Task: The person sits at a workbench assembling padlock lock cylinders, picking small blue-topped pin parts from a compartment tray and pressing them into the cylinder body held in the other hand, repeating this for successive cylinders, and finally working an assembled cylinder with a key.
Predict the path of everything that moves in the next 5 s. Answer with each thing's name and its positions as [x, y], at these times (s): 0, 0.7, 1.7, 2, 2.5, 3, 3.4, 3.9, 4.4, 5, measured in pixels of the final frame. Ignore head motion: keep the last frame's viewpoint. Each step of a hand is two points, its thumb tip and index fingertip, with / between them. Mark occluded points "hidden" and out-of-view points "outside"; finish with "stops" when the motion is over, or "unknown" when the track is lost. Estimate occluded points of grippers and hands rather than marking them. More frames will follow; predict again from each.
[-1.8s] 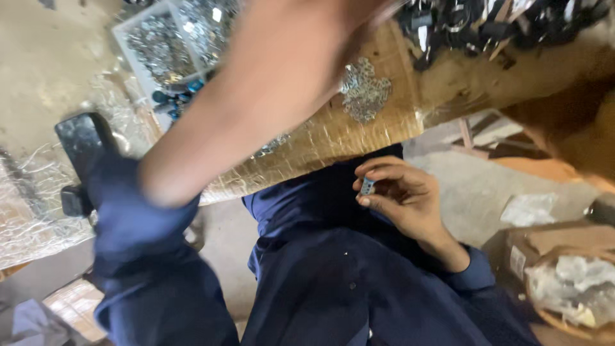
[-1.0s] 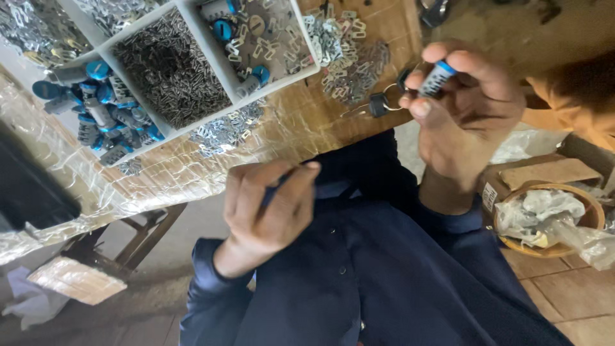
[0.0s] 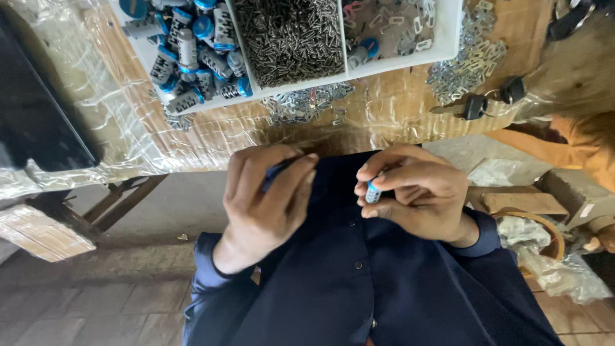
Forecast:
blue-capped lock cylinder: [373, 190] [370, 183] [384, 183] [373, 184] [369, 183] [437, 186] [431, 186] [379, 181] [337, 184] [321, 194]
left hand: [327, 163]/[321, 136] [361, 193]/[351, 184] [337, 181]/[336, 177] [368, 183]/[364, 180] [361, 199]/[367, 190] [414, 138]/[417, 96] [380, 150]/[389, 121] [320, 174]/[323, 173] [329, 204]/[333, 198] [243, 150]/[203, 121]
right hand: [371, 207]/[373, 183] [369, 201]/[374, 168] [382, 203]/[388, 166] [374, 203]/[378, 168] [371, 209]/[374, 180] [426, 206]/[444, 173] [421, 204]/[435, 172] [378, 202]/[386, 162] [347, 205]/[338, 174] [326, 208]/[317, 177]

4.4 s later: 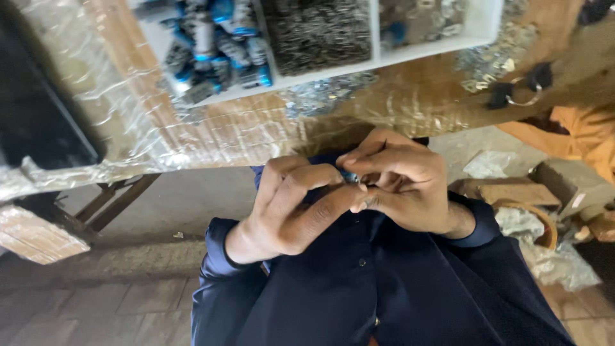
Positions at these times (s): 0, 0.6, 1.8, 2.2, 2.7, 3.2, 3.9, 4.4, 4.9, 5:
blue-capped lock cylinder: [350, 177] [334, 187] [361, 173] [310, 196] [325, 188] [354, 177] [342, 178] [355, 166] [363, 160] [362, 161]
left hand: [343, 198]/[350, 191] [251, 143]/[209, 114] [359, 175]/[348, 174] [305, 203]/[290, 179] [258, 152]/[227, 121] [235, 144]/[223, 118] [242, 160]/[246, 158] [284, 160]/[285, 157] [313, 157]/[320, 152] [324, 155]/[330, 151]
right hand: [361, 198]/[351, 167] [339, 202]/[330, 171] [359, 199]/[363, 164] [316, 219]/[304, 187] [330, 207]/[321, 175] [354, 200]/[353, 169] [342, 198]/[341, 170] [353, 187]/[351, 156] [369, 173]/[365, 156] [368, 172]/[366, 157]

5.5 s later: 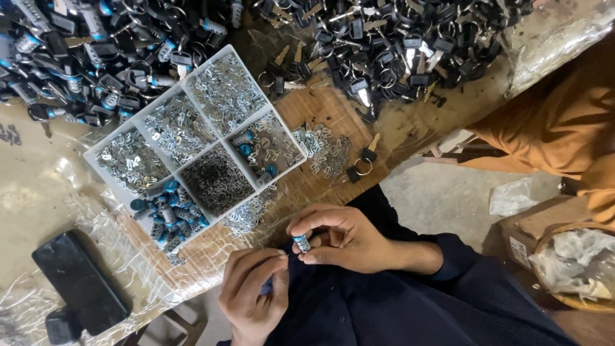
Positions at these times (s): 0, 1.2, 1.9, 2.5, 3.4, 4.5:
blue-capped lock cylinder: [302, 243] [305, 287] [318, 258] [307, 257] [310, 257] [309, 261]
pair of black-headed keys on a ring: [362, 165] [362, 165] [362, 165] [362, 165] [362, 165] [265, 285]
left hand: [285, 257]/[283, 255] [310, 286]/[288, 275] [293, 254]/[285, 239] [260, 264]/[257, 255] [311, 266]/[306, 261] [286, 279]/[268, 269]
right hand: [310, 256]/[296, 233] [320, 296]/[301, 273] [329, 272]/[314, 248] [314, 271]/[301, 243] [321, 272]/[306, 244] [320, 256]/[307, 255]

